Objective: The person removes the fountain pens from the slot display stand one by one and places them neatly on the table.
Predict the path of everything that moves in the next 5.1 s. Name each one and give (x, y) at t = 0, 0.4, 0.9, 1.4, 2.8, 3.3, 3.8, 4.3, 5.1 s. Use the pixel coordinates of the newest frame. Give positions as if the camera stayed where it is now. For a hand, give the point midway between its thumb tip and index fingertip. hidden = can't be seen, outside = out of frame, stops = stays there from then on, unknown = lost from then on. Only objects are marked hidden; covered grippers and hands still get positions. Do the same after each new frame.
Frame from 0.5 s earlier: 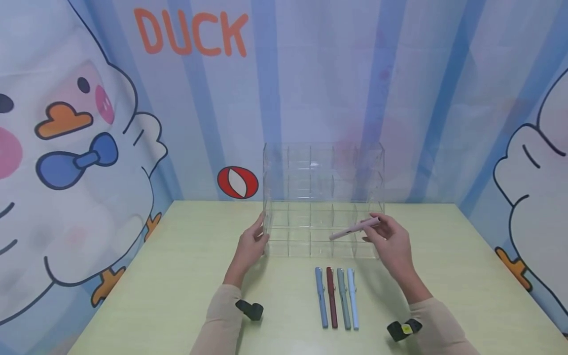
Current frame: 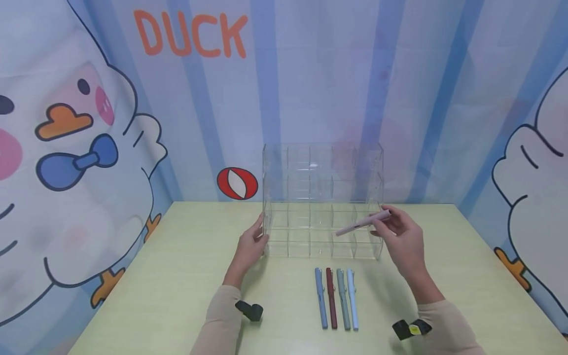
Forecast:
pale pink fountain pen: (363, 223) (371, 223) (378, 226) (380, 228) (372, 288) (369, 296) (365, 301) stops
right hand: (368, 211) (375, 207) (379, 206) (383, 206) (360, 254) (358, 262) (356, 268) stops

